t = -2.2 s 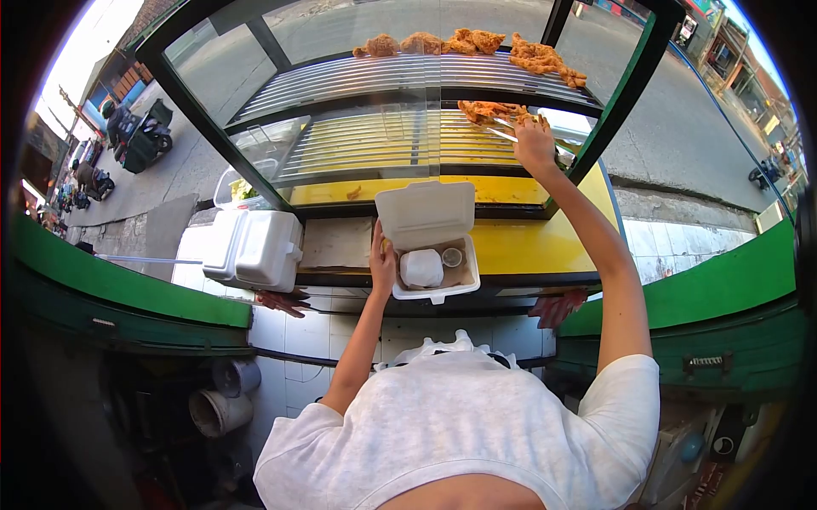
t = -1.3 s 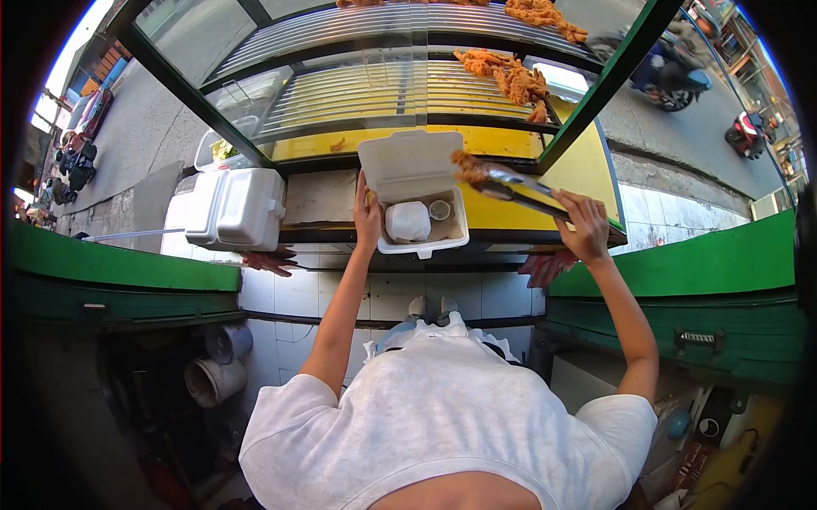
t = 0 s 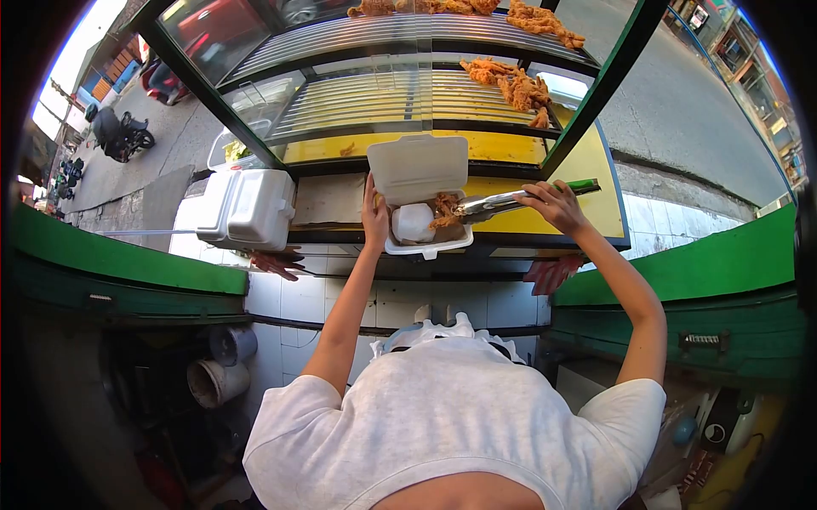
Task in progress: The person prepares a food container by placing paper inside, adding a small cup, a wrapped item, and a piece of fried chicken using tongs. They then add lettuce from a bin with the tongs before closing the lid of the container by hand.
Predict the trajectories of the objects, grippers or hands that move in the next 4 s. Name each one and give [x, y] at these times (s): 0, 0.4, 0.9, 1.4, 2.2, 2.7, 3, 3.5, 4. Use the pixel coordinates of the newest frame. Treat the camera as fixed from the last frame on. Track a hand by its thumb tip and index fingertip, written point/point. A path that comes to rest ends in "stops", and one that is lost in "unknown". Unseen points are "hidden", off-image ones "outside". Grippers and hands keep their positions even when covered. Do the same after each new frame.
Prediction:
white foam clamshell container: [423, 199] [421, 198] [421, 197] [421, 196] [422, 202] [382, 236] [291, 279] [194, 283] [186, 207]
metal tongs with green handle: [523, 199] [520, 201] [515, 205] [511, 209] [467, 215] [446, 220] [348, 247] [224, 259] [208, 188]
piece of fried chicken: [446, 210] [440, 211] [437, 209] [439, 209] [441, 214] [410, 238] [317, 274] [211, 279] [202, 207]
white paper-wrapped bundle: [414, 223] [413, 223] [412, 224] [413, 223] [414, 226] [390, 270] [306, 312] [205, 309] [190, 231]
left hand: [383, 197]/[369, 172] [383, 202]/[369, 174] [382, 200]/[368, 173] [385, 199]/[369, 173] [386, 205]/[366, 176] [348, 264]/[321, 243] [269, 310]/[238, 298] [182, 308]/[160, 298] [171, 227]/[155, 212]
right hand: [536, 202]/[517, 194] [534, 204]/[512, 195] [528, 208]/[508, 198] [524, 214]/[507, 197] [475, 228]/[465, 226] [454, 236]/[442, 237] [356, 266]/[350, 258] [227, 273]/[231, 268] [202, 195]/[214, 193]

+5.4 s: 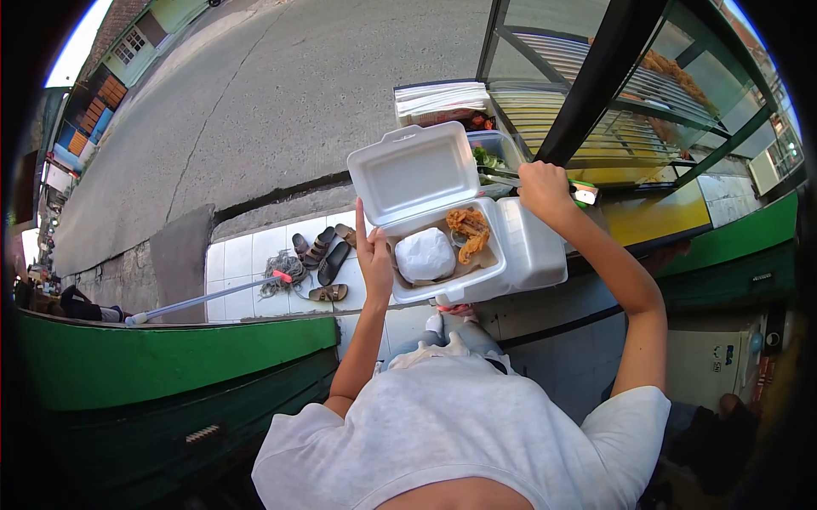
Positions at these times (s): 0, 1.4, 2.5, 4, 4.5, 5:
metal tongs with green handle: [534, 182] [566, 186] [542, 175] [519, 165] [528, 167] [522, 171]
piece of fried chicken: [470, 232] [470, 226] [475, 225] [466, 214] stops
curly green lettuce leaf: [486, 162] [482, 179] [446, 214] [434, 218] stops
right hand: [530, 190]/[527, 187] [598, 215]/[592, 184] [550, 174]/[525, 166] [504, 174]/[516, 161] [523, 173]/[522, 162] [507, 180]/[514, 169]

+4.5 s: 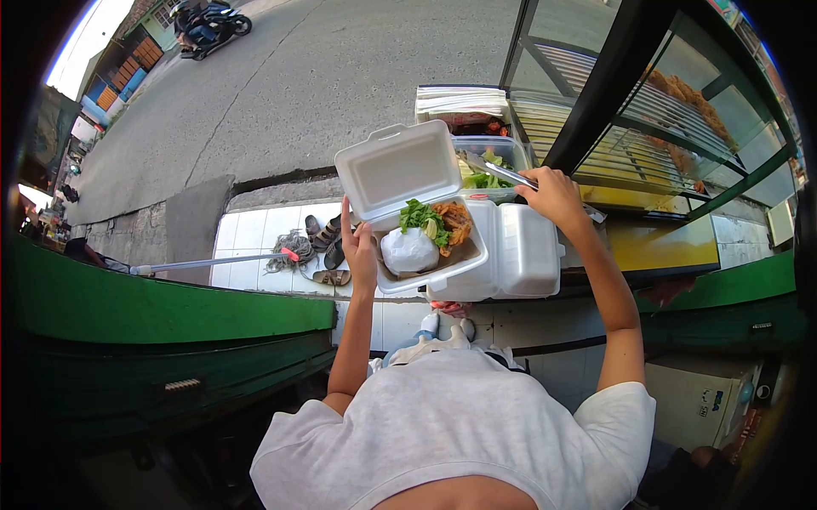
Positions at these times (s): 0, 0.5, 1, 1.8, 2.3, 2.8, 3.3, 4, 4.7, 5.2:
metal tongs with green handle: [526, 184] [521, 186] [530, 175] [512, 169] [549, 195] [558, 208] [539, 194] [506, 217] [503, 215] [534, 177]
curly green lettuce leaf: [424, 221] [424, 221] [424, 220] [421, 221] [424, 218] [427, 218] [427, 217] [427, 220] [444, 228] [436, 219]
pale green cabbage leaf: [467, 168] [467, 168] [467, 168] [467, 168] [476, 155] [484, 178] [476, 179] [429, 218] stops
right hand: [520, 189]/[521, 178] [504, 193]/[514, 182] [516, 179]/[518, 163] [511, 179]/[509, 169] [542, 206]/[549, 178] [546, 211]/[557, 194] [532, 203]/[535, 190] [537, 242]/[532, 215] [527, 236]/[523, 207] [559, 209]/[557, 183]

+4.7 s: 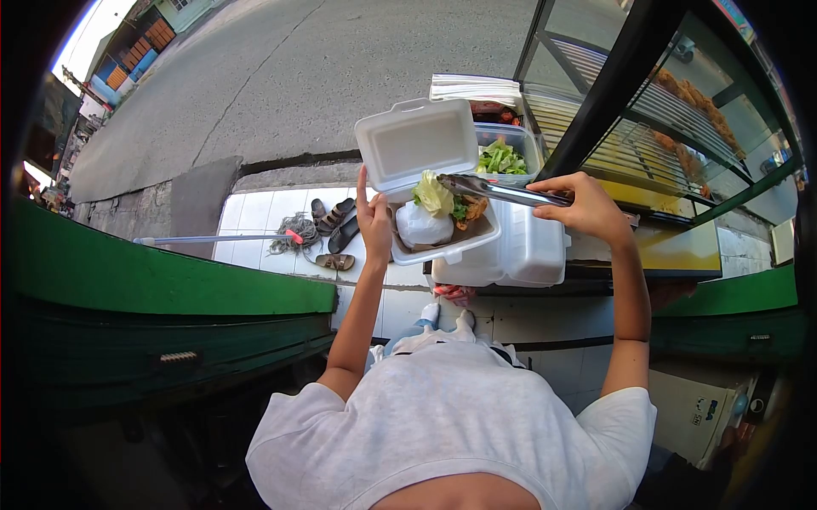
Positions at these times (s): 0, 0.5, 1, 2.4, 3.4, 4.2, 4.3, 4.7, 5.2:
white foam clamshell container: [425, 185] [426, 185] [427, 183] [470, 174] [460, 167] [606, 314] [621, 325] [650, 316] [655, 276]
metal tongs with green handle: [514, 194] [545, 160] [548, 187] [564, 167] [537, 188] [663, 329] [672, 345] [697, 346] [697, 255]
piece of fried chicken: [471, 210] [470, 199] [470, 200] [510, 188] [503, 188] [620, 355] [632, 364] [656, 348] [666, 305]
curly green lettuce leaf: [454, 208] [447, 198] [452, 200] [494, 189] [487, 186] [609, 348] [622, 360] [650, 344] [660, 303]
pale green cabbage leaf: [434, 194] [434, 196] [434, 195] [474, 184] [468, 182] [598, 327] [614, 338] [642, 325] [649, 289]
white paper-wrapped bundle: [423, 226] [423, 225] [424, 224] [462, 210] [452, 204] [579, 346] [595, 355] [630, 341] [643, 304]
left hand: [385, 198]/[363, 169] [386, 198]/[365, 170] [383, 197]/[361, 168] [431, 187]/[406, 153] [420, 171]/[407, 140] [580, 298]/[572, 265] [600, 313]/[596, 282] [638, 306]/[630, 282] [640, 270]/[629, 249]
right hand: [537, 215]/[534, 188] [569, 192]/[567, 168] [543, 193]/[547, 171] [566, 199]/[578, 182] [533, 206]/[541, 195] [653, 360]/[661, 347] [661, 374]/[668, 363] [691, 368]/[690, 362] [692, 260]/[698, 254]

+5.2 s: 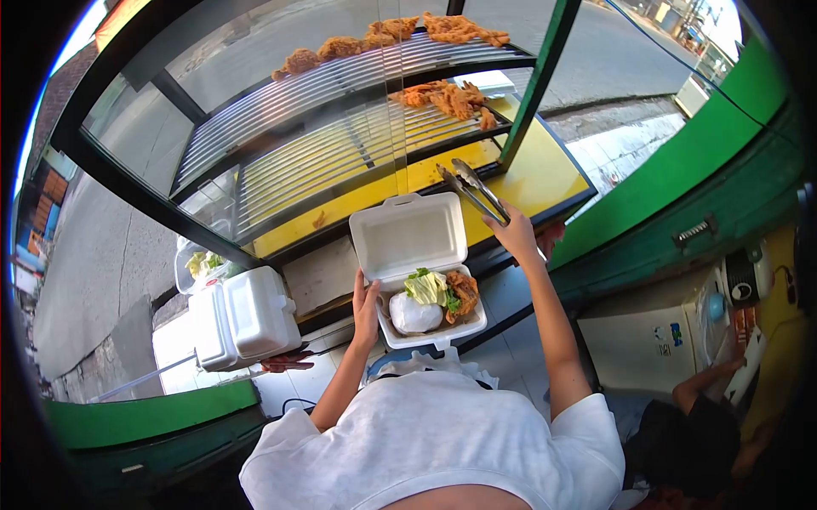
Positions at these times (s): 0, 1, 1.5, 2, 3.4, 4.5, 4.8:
white foam clamshell container: [419, 273] [431, 279] [418, 287] [409, 289] [420, 275] [434, 257] [432, 259]
metal tongs with green handle: [488, 208] [437, 170] [421, 183] stops
piece of fried chicken: [461, 295] [476, 270] [466, 278] [457, 282] [470, 278] hidden hidden
curly green lettuce leaf: [447, 298] [467, 281] [455, 289] [448, 293] [459, 287] hidden hidden
pale green cabbage leaf: [428, 288] [445, 287] [434, 294] [423, 296] [434, 284] hidden hidden
sliding glass panel: [300, 147] [300, 147] [300, 147] [281, 135] [415, 85] [405, 96] [405, 96]
white paper-wrapped bundle: [415, 314] [451, 313] [439, 321] [427, 325] [433, 313] hidden hidden
left hand: [374, 282]/[362, 264] [406, 311]/[379, 303] [389, 319]/[365, 309] [377, 321]/[353, 308] [381, 299]/[360, 283] [380, 271]/[372, 255] [392, 274]/[381, 259]
right hand: [484, 217]/[500, 202] [433, 186]/[417, 179] [393, 169]/[388, 165] [342, 168]/[338, 172] [468, 126]/[459, 126] [466, 283]/[461, 272] [459, 287]/[455, 281]

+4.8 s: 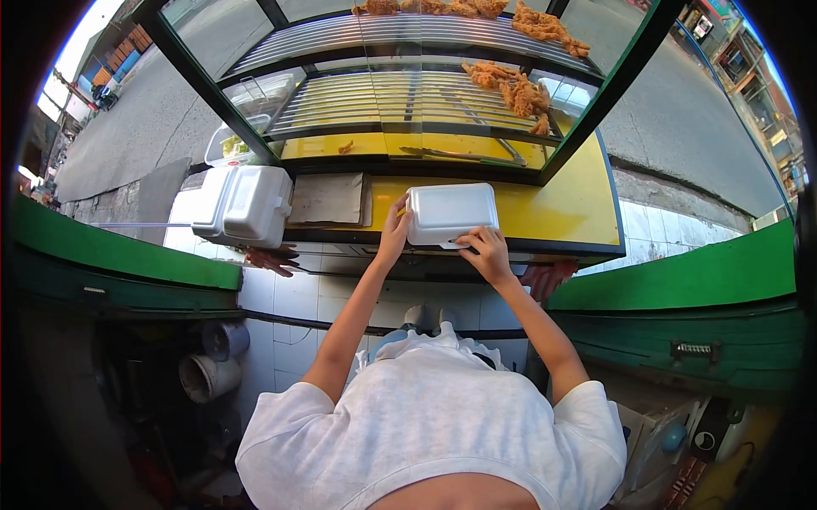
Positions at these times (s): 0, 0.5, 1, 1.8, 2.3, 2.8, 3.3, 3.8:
white foam clamshell container: [452, 214] [453, 214] [456, 211] [457, 212] [455, 214] [457, 212] [536, 219] [633, 203]
left hand: [411, 209]/[409, 194] [412, 212]/[408, 197] [407, 214]/[403, 194] [425, 214]/[412, 196] [436, 229]/[413, 197] [448, 242]/[435, 198] [516, 242]/[511, 190] [622, 220]/[615, 175]
right hand: [463, 250]/[462, 243] [462, 267]/[458, 253] [466, 244]/[468, 228] [467, 245]/[464, 239] [465, 259]/[460, 250] [484, 214]/[496, 195] [559, 237]/[571, 224] [649, 218]/[654, 210]

